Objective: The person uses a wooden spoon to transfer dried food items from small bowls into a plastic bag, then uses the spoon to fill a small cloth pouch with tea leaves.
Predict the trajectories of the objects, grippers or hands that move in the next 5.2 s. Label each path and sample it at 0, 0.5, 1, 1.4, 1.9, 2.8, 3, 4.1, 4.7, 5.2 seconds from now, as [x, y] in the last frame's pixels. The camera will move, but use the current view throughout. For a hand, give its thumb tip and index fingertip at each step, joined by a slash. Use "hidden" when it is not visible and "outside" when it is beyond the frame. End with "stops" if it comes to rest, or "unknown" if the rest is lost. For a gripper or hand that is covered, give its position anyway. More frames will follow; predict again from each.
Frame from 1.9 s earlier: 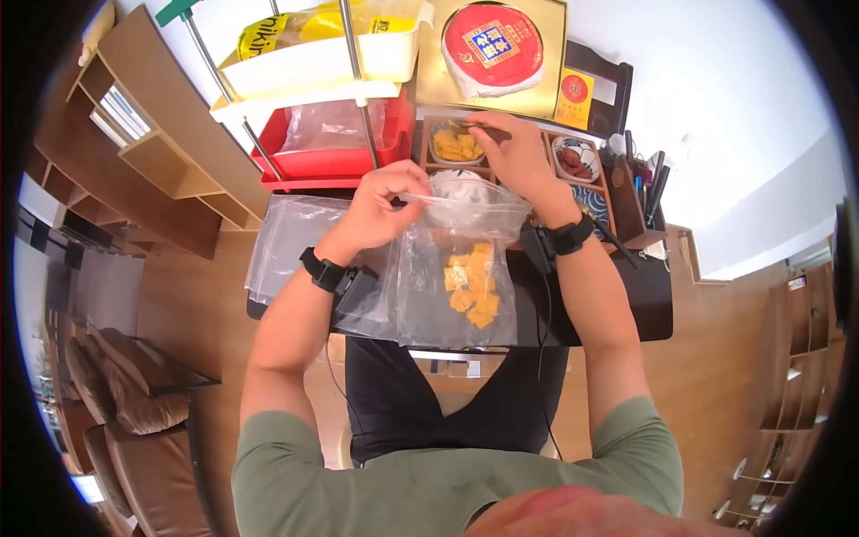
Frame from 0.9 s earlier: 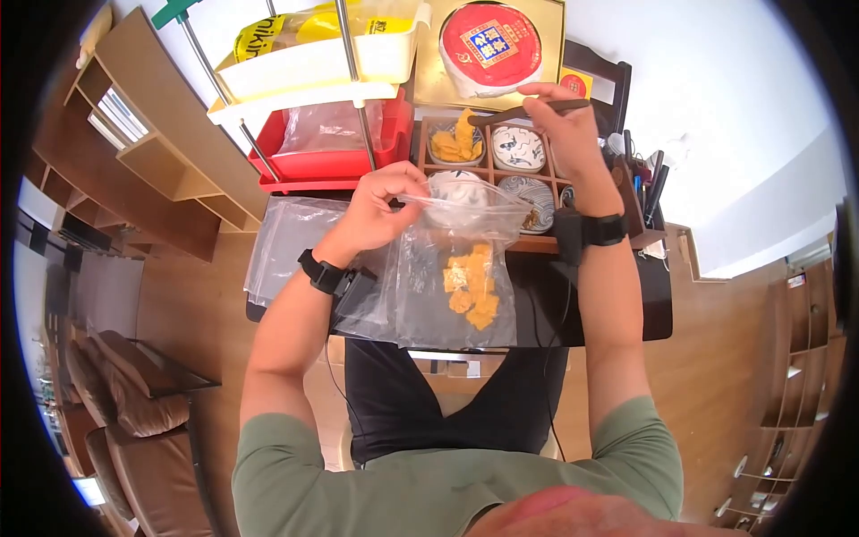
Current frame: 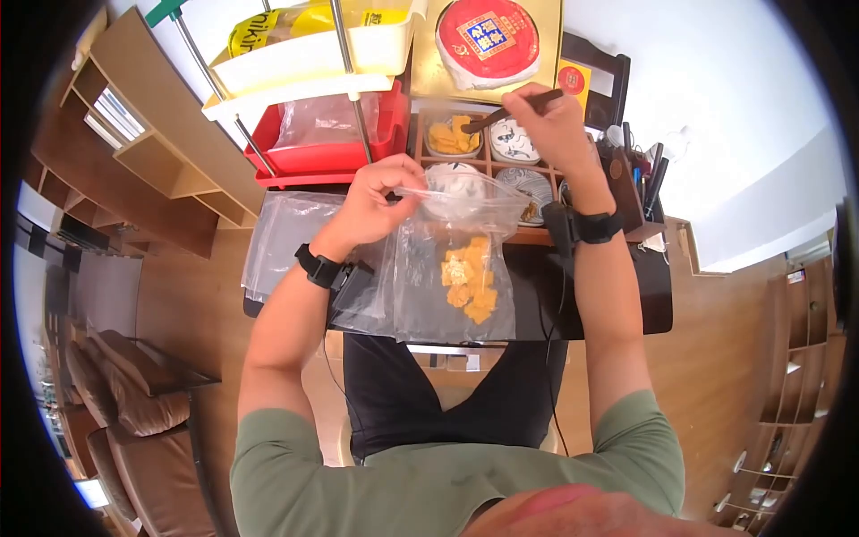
dark wooden spoon: [513, 111] [484, 129] [478, 132] [495, 119] [482, 127] [500, 109] [495, 115] [485, 111] stops
right hand: [507, 100]/[509, 104] [473, 132]/[475, 124] [466, 137]/[468, 127] [484, 118]/[486, 111] [472, 128]/[473, 120] [491, 106]/[494, 104] [490, 110]/[492, 106] [475, 100]/[487, 106] [470, 99]/[491, 103] [478, 99]/[495, 106]

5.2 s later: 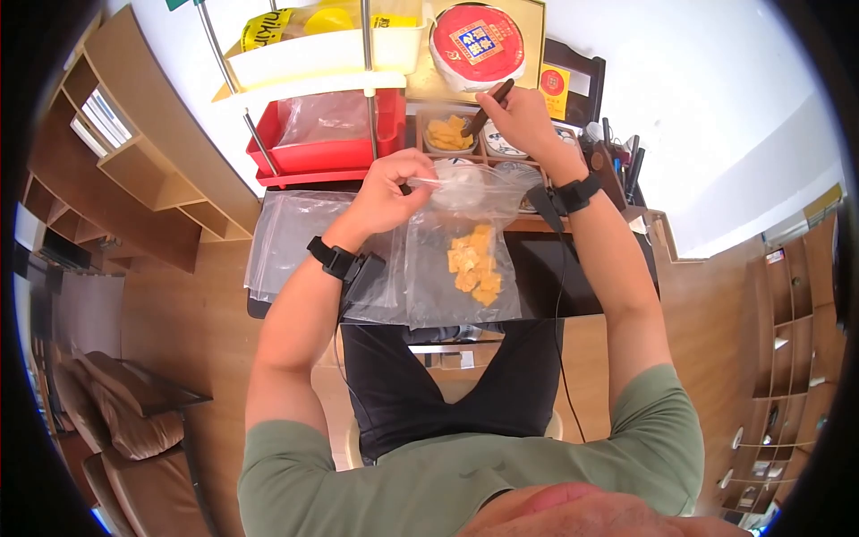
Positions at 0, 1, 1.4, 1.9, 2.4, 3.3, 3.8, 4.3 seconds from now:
dark wooden spoon: [489, 107] [506, 118] [480, 126] [476, 122] [521, 111] [488, 125] [490, 107] [488, 105]
yellow dried food piece: hidden hidden hidden hidden [466, 123] [476, 216] stops
right hand: [479, 99]/[492, 105] [495, 119]/[499, 112] [469, 135]/[470, 128] [464, 131]/[466, 128] [518, 106]/[515, 106] [478, 126]/[477, 120] [478, 106]/[476, 109] [483, 97]/[482, 102]

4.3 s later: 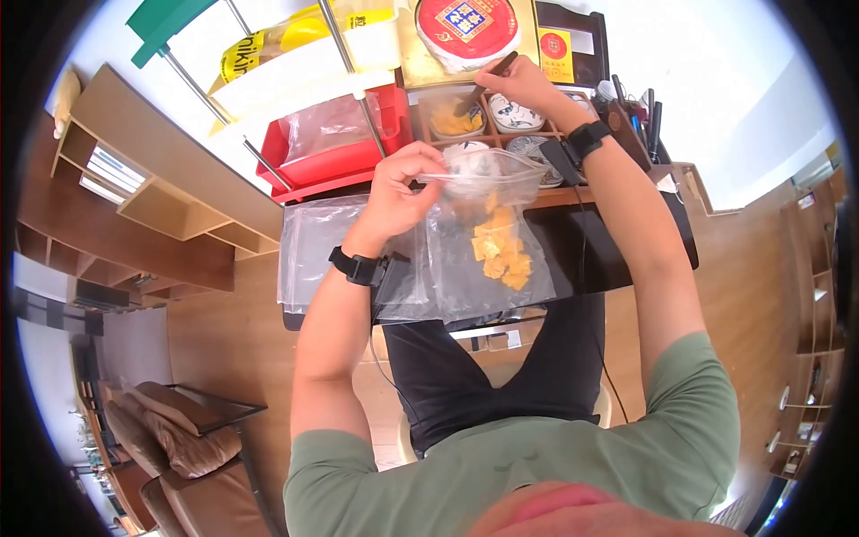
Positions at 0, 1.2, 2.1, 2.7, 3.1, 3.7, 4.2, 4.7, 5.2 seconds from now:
dark wooden spoon: [487, 82] [468, 90] [468, 86] [544, 95] [550, 125] [492, 83] [487, 84] [483, 85] [479, 83]
yellow dried food piece: hidden hidden hidden [483, 129] [491, 202] stops
right hand: [479, 75]/[481, 80] [452, 89]/[452, 83] [453, 83]/[454, 78] [539, 78]/[529, 77] [539, 111]/[540, 121] [483, 72]/[494, 85] [478, 73]/[494, 93] [476, 77]/[485, 94] [470, 72]/[471, 74]

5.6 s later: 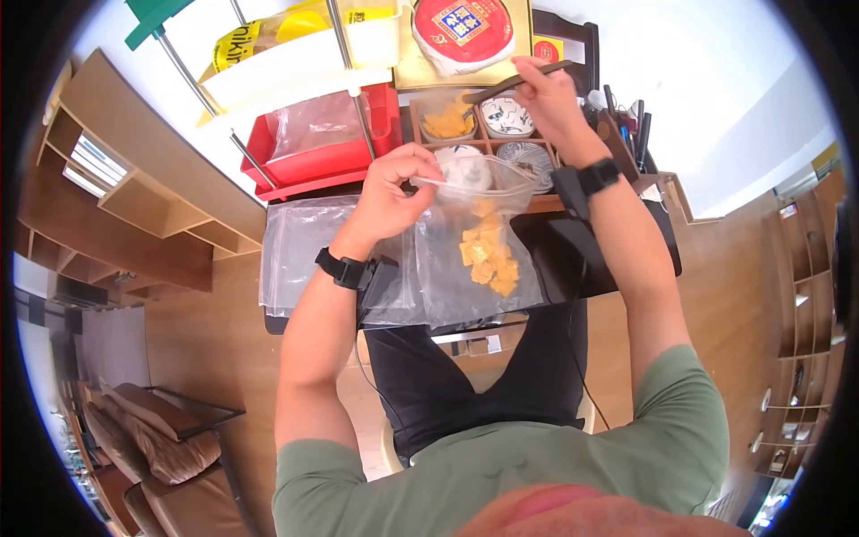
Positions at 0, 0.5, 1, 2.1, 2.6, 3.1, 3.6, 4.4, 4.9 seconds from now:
dark wooden spoon: [518, 81] [553, 116] [494, 87] [469, 100] [458, 106] [505, 77] [540, 129] [486, 92] [475, 106]
clump of yellow dried food pieces: hidden hidden hidden hidden hidden [455, 109] [477, 200] stops
right hand: [518, 66]/[511, 64] [547, 103]/[543, 112] [484, 81]/[491, 82] [460, 93]/[467, 99] [448, 109]/[450, 104] [499, 72]/[495, 72] [534, 116]/[532, 126] [477, 88]/[483, 86] [465, 111]/[465, 103]

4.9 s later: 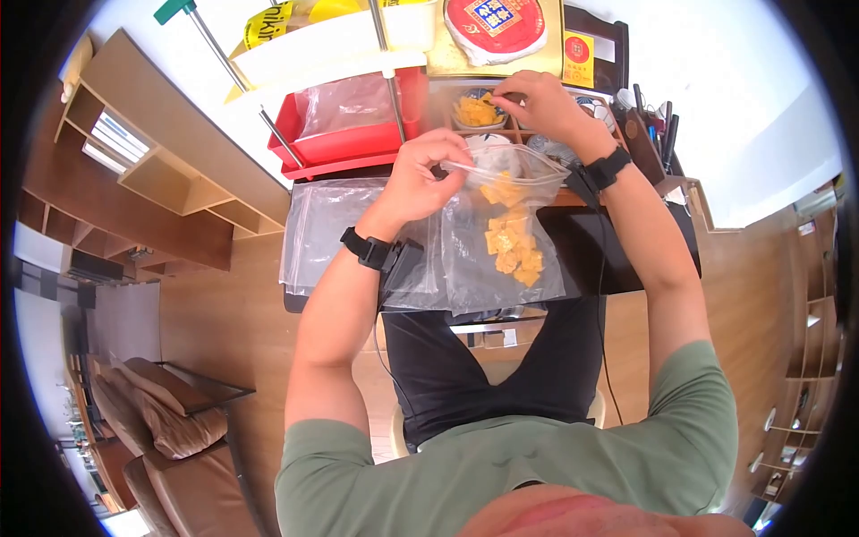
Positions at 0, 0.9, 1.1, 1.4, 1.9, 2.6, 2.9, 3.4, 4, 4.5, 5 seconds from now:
dark wooden spoon: [507, 95] [516, 93] [517, 91] [504, 96] [487, 86] [508, 75] [541, 68] [557, 140] [511, 89] [506, 92] [497, 96]
right hand: [497, 100]/[498, 92] [503, 100]/[504, 91] [507, 95]/[508, 86] [496, 96]/[496, 90] [474, 86]/[482, 84] [497, 68]/[494, 67] [543, 59]/[534, 52] [559, 121]/[555, 125] [503, 90]/[505, 87] [495, 91]/[499, 85] [487, 98]/[491, 90]

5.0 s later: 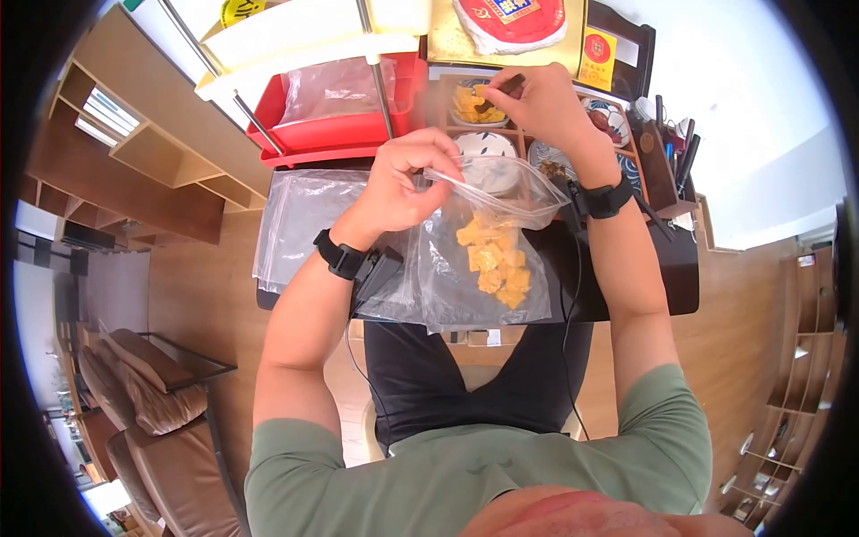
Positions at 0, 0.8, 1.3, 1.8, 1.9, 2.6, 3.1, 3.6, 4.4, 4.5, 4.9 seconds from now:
dark wooden spoon: [501, 93] [515, 87] [532, 75] [556, 137] [557, 114] [492, 94] [492, 90] [492, 90] [509, 83] [510, 81] [500, 83]
right hand: [489, 93]/[494, 85] [502, 87]/[502, 83] [519, 71]/[511, 57] [547, 133]/[529, 119] [549, 109]/[537, 101] [480, 93]/[484, 88] [484, 87]/[480, 82] [481, 86]/[478, 80] [501, 72]/[507, 77] [503, 70]/[506, 75] [495, 75]/[498, 77]

